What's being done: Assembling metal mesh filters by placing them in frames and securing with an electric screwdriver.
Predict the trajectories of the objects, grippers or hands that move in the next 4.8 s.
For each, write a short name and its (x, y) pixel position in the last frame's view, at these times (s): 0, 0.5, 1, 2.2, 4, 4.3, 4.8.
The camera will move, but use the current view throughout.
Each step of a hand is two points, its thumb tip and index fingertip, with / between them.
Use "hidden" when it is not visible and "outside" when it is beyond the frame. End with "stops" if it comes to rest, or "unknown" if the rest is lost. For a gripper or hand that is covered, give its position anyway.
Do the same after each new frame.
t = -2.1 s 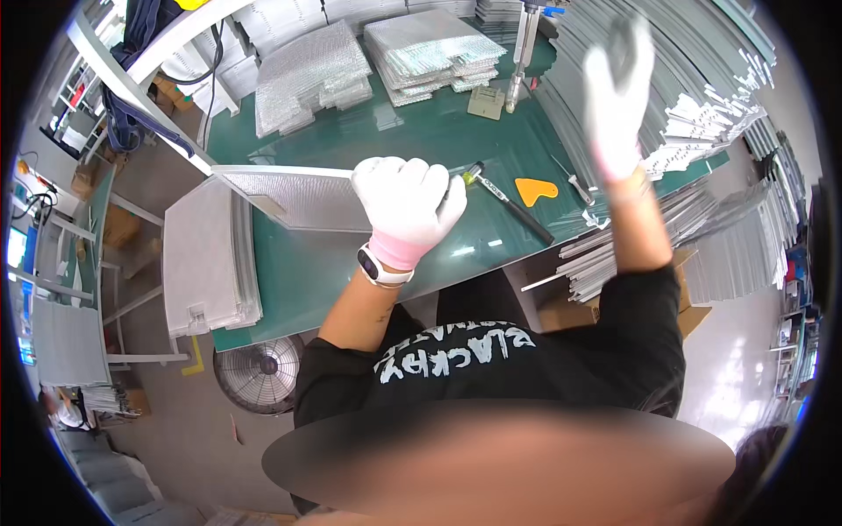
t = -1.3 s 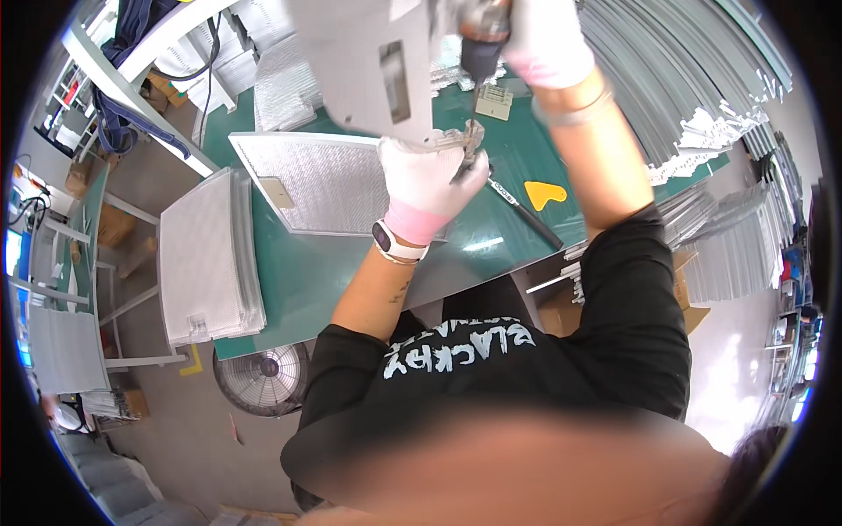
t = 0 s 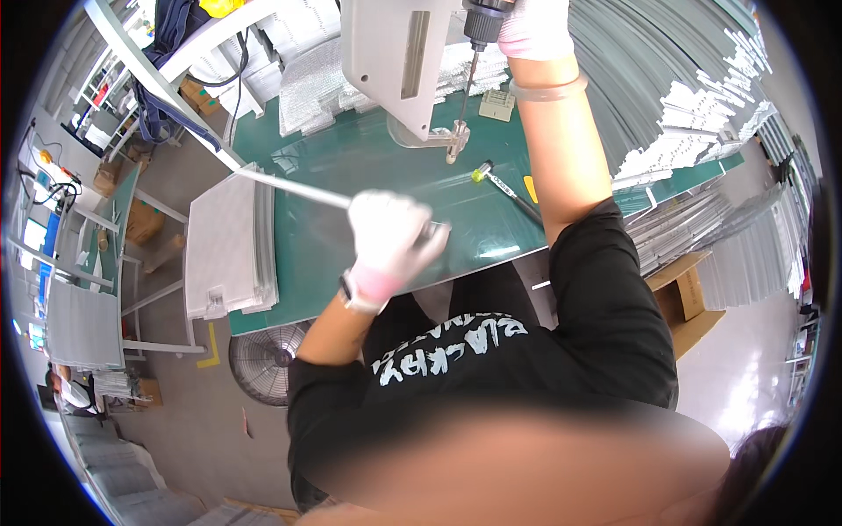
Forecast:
framed metal mesh filter: (322, 196) (407, 278) (460, 296) (485, 309) (401, 256) stops
orange electric screwdriver with screw feeder: (487, 16) (463, 40) (437, 122) (420, 157) hidden (566, 64) (566, 64)
small mallet with yellow-green tip: (510, 195) (510, 195) (510, 195) (510, 195) (510, 195) (507, 196) (429, 166)
left hand: (438, 229)/(424, 230) (388, 290)/(374, 255) (432, 282)/(417, 268) (448, 305)/(439, 284) (315, 305)/(314, 295) (354, 351)/(347, 338) (369, 344)/(367, 332)
right hand: outside outside (429, 53)/(408, 69) (402, 183)/(369, 138) unknown

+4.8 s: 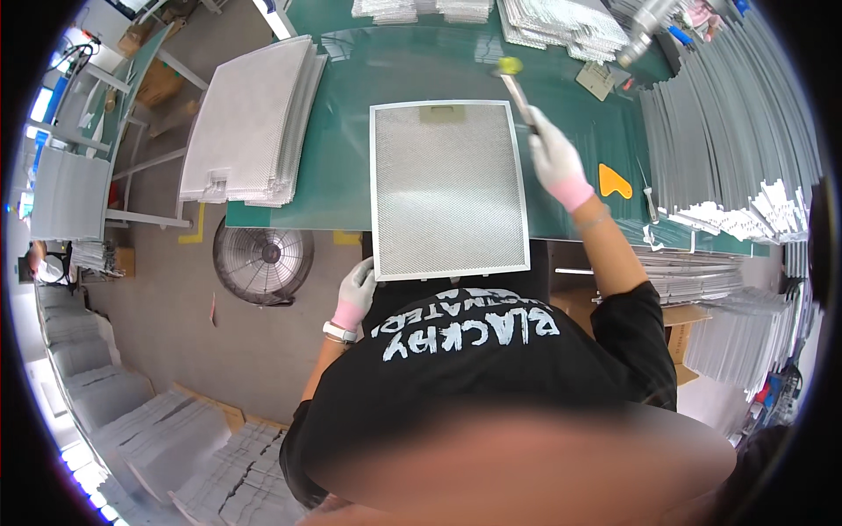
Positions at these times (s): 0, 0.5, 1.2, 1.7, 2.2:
framed metal mesh filter: (449, 191) (448, 194) (488, 146) (484, 160) (397, 104)
small mallet with yellow-green tip: (525, 110) (407, 122) (628, 210) (594, 240) (615, 212)
left hand: (376, 270)/(377, 256) (364, 278)/(363, 261) (446, 236)/(449, 189) (426, 235)/(438, 223) (507, 185)/(518, 166)
right hand: (536, 138)/(531, 109) (427, 140)/(411, 118) (621, 242)/(631, 214) (592, 266)/(599, 237) (600, 246)/(618, 214)

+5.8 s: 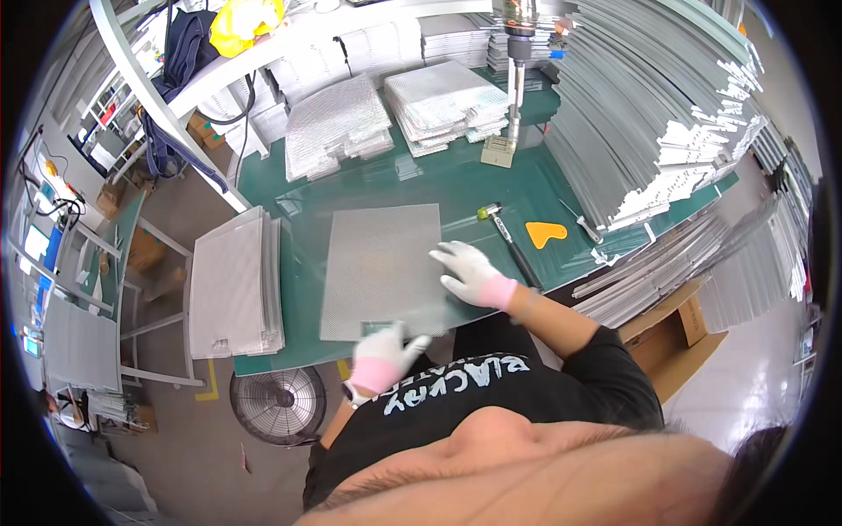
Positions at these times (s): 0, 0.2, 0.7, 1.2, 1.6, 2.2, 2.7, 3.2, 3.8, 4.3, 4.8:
fine notched mesh sheet: (384, 270) (380, 260) (374, 255) (371, 255) (373, 258) (376, 266) stops
coarse notched mesh sheet: hidden hidden (329, 124) (323, 116) (329, 96) (321, 134) (307, 129) (304, 111) (382, 266) (384, 267) (405, 259)
left hand: (425, 338)/(398, 338) (390, 313)/(364, 288) (384, 315)/(357, 289) (384, 314)/(356, 288) (381, 314)/(357, 289) (293, 175)/(274, 178) (257, 164)/(247, 155) (239, 157)/(237, 139) (373, 341)/(335, 320) (378, 342)/(336, 323) (339, 341)/(326, 322)
right hand: (448, 277)/(436, 255) (427, 267)/(410, 253) (358, 128)/(382, 111) (346, 110)/(362, 97) (372, 70)/(382, 54) (355, 144)/(373, 114) (359, 120)/(376, 104) (402, 85)/(386, 93) (439, 291)/(448, 250) (439, 285)/(444, 247) (455, 254)/(456, 215)

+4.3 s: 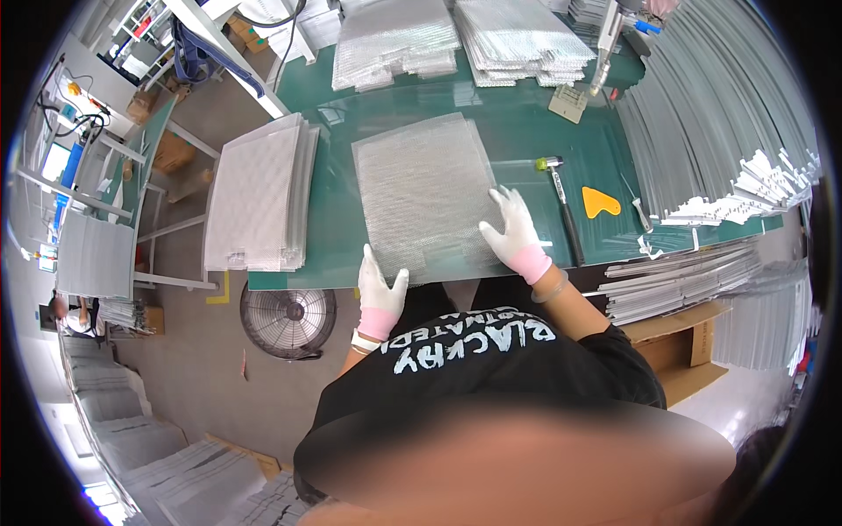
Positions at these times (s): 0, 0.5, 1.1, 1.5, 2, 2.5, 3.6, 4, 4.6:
coarse notched mesh sheet: (426, 195) (453, 192) (447, 195) (467, 179) (423, 185) (425, 190) (431, 185) stops
coarse notched mesh sheet: hidden (369, 173) (256, 177) (258, 190) (252, 204) stops
coarse notched mesh sheet: hidden hidden hidden hidden hidden hidden (511, 32) (521, 24) (529, 28)
left hand: (403, 272)/(363, 245) (364, 266)/(354, 243) (225, 263)/(205, 250) (252, 222)/(217, 209) (395, 240)/(359, 211) (399, 241)/(371, 212) (399, 240)/(381, 210) (391, 242)/(363, 207) (408, 245)/(383, 210)
right hand: (482, 227)/(495, 188) (508, 201)/(518, 158) (487, 226)/(511, 182) (516, 198)/(526, 156) (487, 185)/(490, 149) (488, 194)/(486, 169) (486, 105)/(494, 96) (509, 44)/(534, 38) (542, 44)/(573, 32)

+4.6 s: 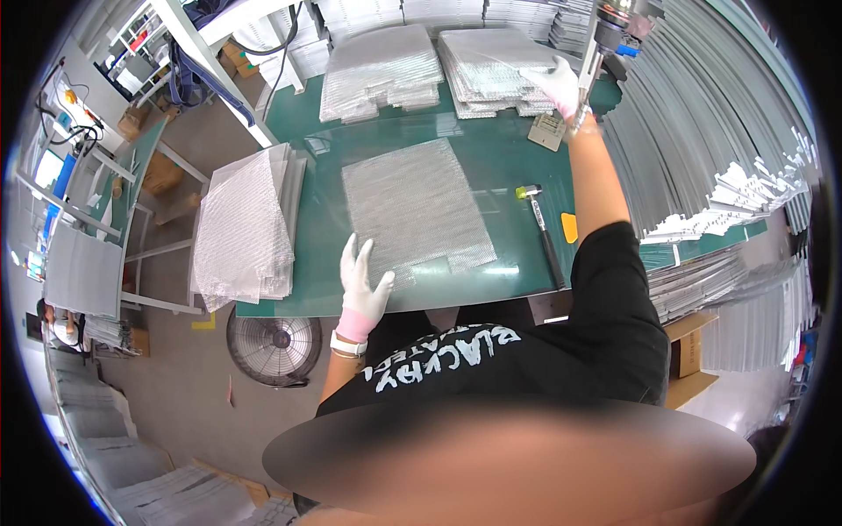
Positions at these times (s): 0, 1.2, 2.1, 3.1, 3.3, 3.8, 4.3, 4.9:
coarse notched mesh sheet: (507, 59) (373, 184) (411, 208) (427, 239) stops
small grey-beige latch plate: (546, 130) (546, 130) (546, 130) (542, 129) (540, 126) (517, 176) (482, 211) (463, 337)
left hand: (391, 275)/(367, 241) (340, 257)/(330, 235) (394, 264)/(362, 234) (405, 293)/(387, 254) (372, 315)/(347, 295) (356, 266)/(332, 251) (375, 233)/(358, 214) (399, 328)/(407, 325)
right hand: (519, 75)/(550, 60) (531, 206)/(543, 177) (476, 244)/(479, 215) (544, 146)/(550, 131) (541, 148)/(551, 137) (519, 180)/(511, 163) (489, 218)/(478, 201) (463, 335)/(456, 329)

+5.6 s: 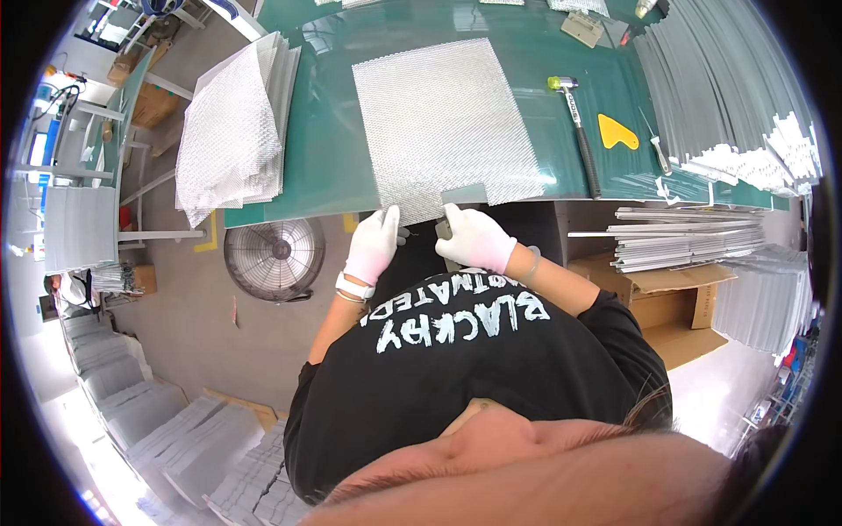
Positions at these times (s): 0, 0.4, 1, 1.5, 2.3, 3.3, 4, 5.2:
coarse notched mesh sheet: (443, 125) (442, 126) (442, 129) (442, 133) (465, 137) (452, 97) (452, 97) (444, 115)
small grey-beige latch plate: (445, 231) (456, 239) (465, 220) (463, 228) (506, 231) hidden (466, 156) (466, 156)
long aluminium frame strip: hidden hidden hidden hidden hidden hidden (477, 222) (530, 219)
left hand: (393, 206)/(399, 222) (389, 213)/(402, 215) (431, 220)/(443, 216) (449, 220)/(457, 233) (504, 205)/(511, 159) (480, 176)/(498, 150) (321, 211)/(380, 204) (470, 211)/(485, 205)
right hand: (443, 239)/(455, 223) (453, 243)/(454, 219) (470, 219)/(459, 221) (491, 206)/(480, 214) (521, 219)/(502, 217) (566, 237)/(564, 221) (579, 228)/(558, 226) (517, 152)/(507, 150)

